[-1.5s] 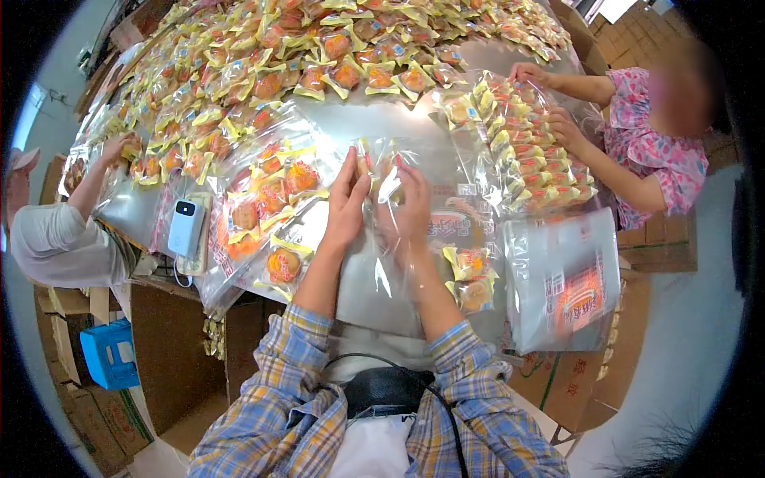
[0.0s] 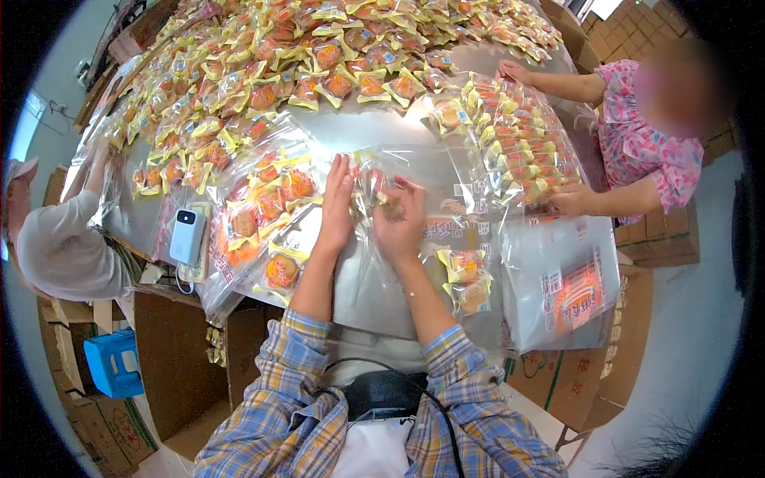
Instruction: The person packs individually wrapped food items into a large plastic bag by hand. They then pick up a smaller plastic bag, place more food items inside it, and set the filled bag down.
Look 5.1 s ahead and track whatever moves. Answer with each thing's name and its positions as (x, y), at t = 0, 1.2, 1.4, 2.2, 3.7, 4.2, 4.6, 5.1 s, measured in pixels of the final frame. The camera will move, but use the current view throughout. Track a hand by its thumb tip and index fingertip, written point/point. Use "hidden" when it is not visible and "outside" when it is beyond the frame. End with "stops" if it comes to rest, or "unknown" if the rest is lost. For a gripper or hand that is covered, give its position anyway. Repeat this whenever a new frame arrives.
yellow wrapped pastry: (359, 182) (353, 173) (360, 175) (348, 177) (356, 173) (367, 192) (351, 174) (346, 167)
yellow wrapped pastry: (381, 188) (376, 172) (383, 175) (372, 175) (381, 171) (389, 175) (379, 171) (376, 177)
left hand: (358, 184)/(344, 154) (372, 335)/(371, 304) (354, 307)/(347, 278) (357, 182)/(338, 160) (347, 185)/(333, 163) (344, 165)/(334, 148) (363, 183)/(333, 155) (351, 187)/(335, 160)
right hand: (376, 205)/(382, 182) (353, 193)/(374, 163) (355, 190)/(389, 159) (354, 192)/(358, 168) (365, 193)/(385, 160) (364, 202)/(370, 177) (362, 194)/(386, 158) (365, 198)/(377, 167)

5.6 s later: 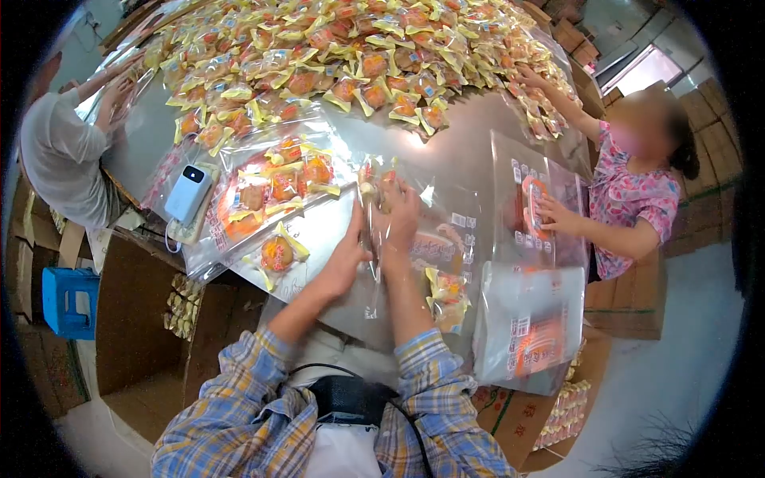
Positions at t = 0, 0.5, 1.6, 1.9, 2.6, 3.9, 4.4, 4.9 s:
clear printed plastic bag: (421, 257) (415, 251) (417, 267) (418, 276) (415, 289) (419, 261) (423, 249) (421, 235)
yellow wrapped pastry: (387, 188) (392, 177) (393, 188) (393, 188) (393, 188) (393, 188) (396, 179) (394, 170)
yellow wrapped pastry: (445, 286) (445, 286) (445, 286) (439, 291) (425, 261) (427, 236) (425, 187) (417, 175)
left hand: (371, 254)/(357, 202) (342, 350)/(354, 325) (340, 358)/(337, 325) (338, 369)/(338, 338) (336, 378)/(334, 375) (375, 181)/(356, 163) (381, 191)/(365, 167) (378, 186)/(359, 155)
right hand: (369, 199)/(380, 182) (368, 189)/(381, 175) (400, 315)/(423, 283) (421, 322)/(459, 295) (425, 293)/(449, 262) (412, 242)/(444, 221) (397, 198)/(420, 173) (391, 187)/(413, 162)

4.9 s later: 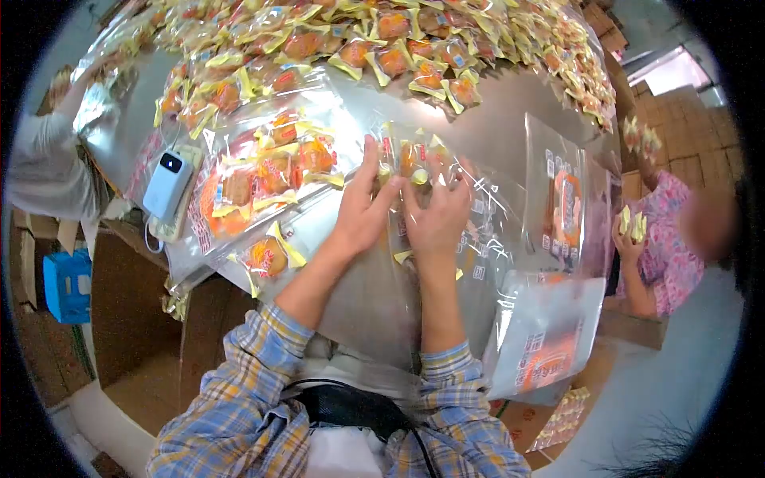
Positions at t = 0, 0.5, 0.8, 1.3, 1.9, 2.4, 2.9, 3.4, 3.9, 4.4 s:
clear printed plastic bag: (440, 245) (446, 237) (445, 238) (444, 227) (441, 231) (443, 225) (437, 230) (441, 231) (449, 252) (451, 252)
yellow wrapped pastry: (385, 158) (390, 149) (392, 143) (382, 146) (374, 143) (370, 136) (371, 131) (360, 139) (391, 159) (383, 163)
yellow wrapped pastry: (412, 161) (411, 158) (414, 151) (408, 148) (399, 142) (397, 140) (402, 142) (398, 132) (424, 162) (417, 163)
yellow wrapped pastry: (440, 165) (438, 155) (439, 146) (432, 144) (422, 137) (423, 137) (425, 129) (422, 123) (450, 157) (447, 159)
left hand: (392, 180)/(370, 137) (386, 174)/(364, 133) (396, 195)/(368, 142) (373, 197)/(363, 138) (374, 180)/(354, 132) (375, 195)/(359, 135) (361, 186)/(355, 144) (370, 174)/(348, 132) (394, 199)/(383, 156) (392, 270)/(358, 201)
right hand: (408, 181)/(438, 153) (395, 183)/(423, 148) (402, 166)/(436, 141) (418, 181)/(433, 145) (394, 176)/(403, 143) (377, 168)/(389, 134) (378, 156)/(405, 135) (381, 153)/(424, 125) (409, 180)/(438, 157) (409, 183)/(448, 151)

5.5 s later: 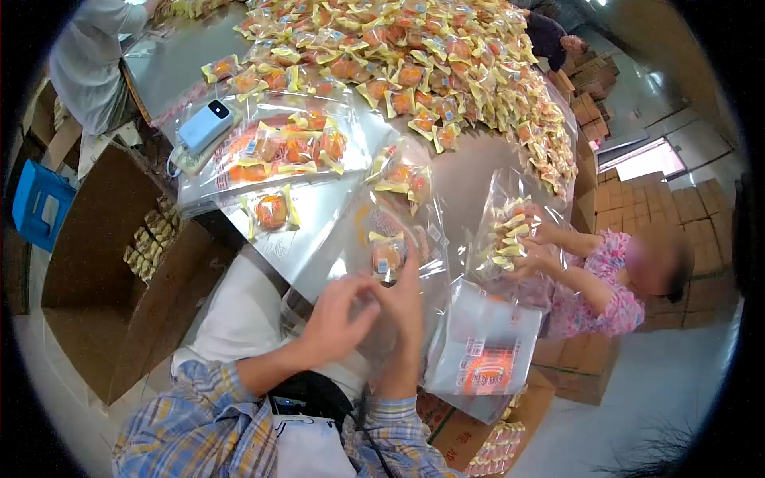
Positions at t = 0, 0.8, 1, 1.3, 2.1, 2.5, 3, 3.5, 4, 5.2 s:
clear printed plastic bag: (382, 251) (387, 260) (395, 258) (389, 255) (397, 255) (398, 256) (398, 256) (404, 249) (403, 244) (407, 241)
yellow wrapped pastry: (398, 178) (398, 178) (398, 178) (398, 178) (411, 169) (420, 179) (415, 180) (415, 174) (404, 168) (394, 160)
yellow wrapped pastry: (387, 257) (421, 234) (425, 220) (425, 201) (425, 201) (424, 203) (425, 201) (422, 190) (419, 187) (416, 176)
left hand: (374, 307)/(375, 284) (396, 212)/(401, 201) (400, 211)/(401, 187) (392, 210)/(383, 168) (405, 179)/(402, 159) (407, 178)/(386, 179) (414, 196)/(397, 183) (417, 180)/(406, 170) (406, 179)/(403, 161) (392, 168)/(381, 150)
right hand: (371, 268)/(410, 235) (438, 229)/(428, 216) (438, 215)/(439, 204) (415, 201)/(445, 200) (417, 203)/(445, 197) (416, 201)/(441, 200) (417, 203)/(441, 196) (411, 199)/(436, 194) (402, 195)/(431, 191) (377, 200)/(408, 173)

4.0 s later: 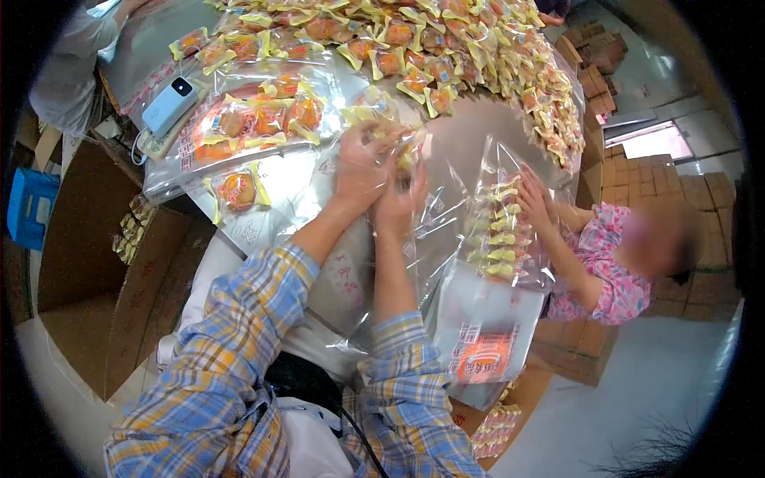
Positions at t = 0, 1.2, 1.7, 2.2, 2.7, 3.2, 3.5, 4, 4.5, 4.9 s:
clear printed plastic bag: (388, 221) (392, 218) (390, 219) (396, 219) (386, 214) (390, 222) (384, 224) (380, 221) (372, 222) (368, 207)
yellow wrapped pastry: (366, 114) (355, 119) (347, 119) (365, 110) (369, 107) (363, 114) (372, 117) (374, 109) (364, 98) (357, 89)
yellow wrapped pastry: (386, 135) (375, 126) (377, 125) (391, 135) (387, 128) (388, 135) (391, 141) (390, 139) (392, 140) (369, 121)
yellow wrapped pastry: hidden hidden hidden hidden hidden hidden hidden (415, 149) (418, 149) (391, 131)
left hand: (390, 148)/(387, 127) (374, 135)/(362, 115) (359, 112)/(334, 115) (376, 116)/(359, 120) (373, 130)/(355, 106) (375, 109)/(359, 112) (372, 120)/(361, 118) (370, 143)/(378, 105) (368, 143)/(376, 117) (345, 124)/(359, 92)
right hand: (388, 166)/(422, 160) (358, 172)/(393, 140) (356, 172)/(399, 142) (374, 172)/(401, 149) (380, 166)/(408, 143) (374, 177)/(412, 147) (383, 167)/(410, 148) (380, 166)/(412, 148) (380, 154)/(413, 136) (361, 152)/(387, 130)

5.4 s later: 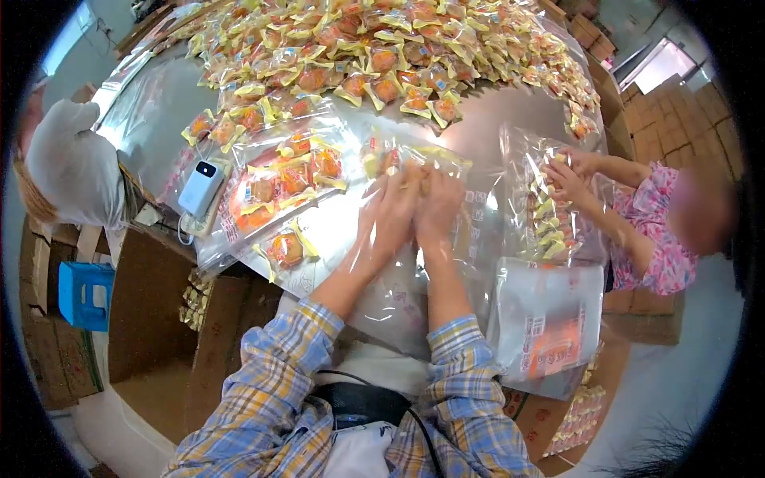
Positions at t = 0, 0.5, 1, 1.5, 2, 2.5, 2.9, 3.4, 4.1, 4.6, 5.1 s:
clear printed plastic bag: (418, 239) (414, 235) (425, 236) (422, 237) (421, 239) (421, 246) (426, 236) (432, 217) (436, 207) stops
yellow wrapped pastry: (372, 155) (372, 155) (366, 154) (372, 145) (369, 171) (369, 171) (365, 161) (381, 128) (391, 112) (393, 125) (394, 119)
yellow wrapped pastry: (392, 159) (383, 161) (386, 157) (391, 155) (394, 161) (394, 181) (387, 173) (401, 156) (403, 143) stops
yellow wrapped pastry: (418, 165) (410, 162) (413, 155) (414, 154) (420, 160) (419, 174) (416, 160) (426, 147) (439, 150) stops
left hand: (404, 203)/(411, 174) (390, 183)/(365, 158) (385, 166)/(357, 152) (402, 184)/(380, 158) (363, 269)/(359, 246) (361, 238)/(345, 209) (379, 180)/(365, 160) (402, 153)/(380, 132) (385, 137)/(371, 124) (363, 130)/(362, 125) (379, 132)/(367, 125)
right hand: (412, 185)/(423, 170) (396, 189)/(402, 163) (390, 174)/(393, 151) (381, 181)/(401, 156) (390, 180)/(407, 158) (401, 200)/(411, 176) (386, 184)/(396, 160) (403, 172)/(406, 150) (404, 165)/(412, 140) (388, 170)/(398, 148) (390, 162)/(403, 138)

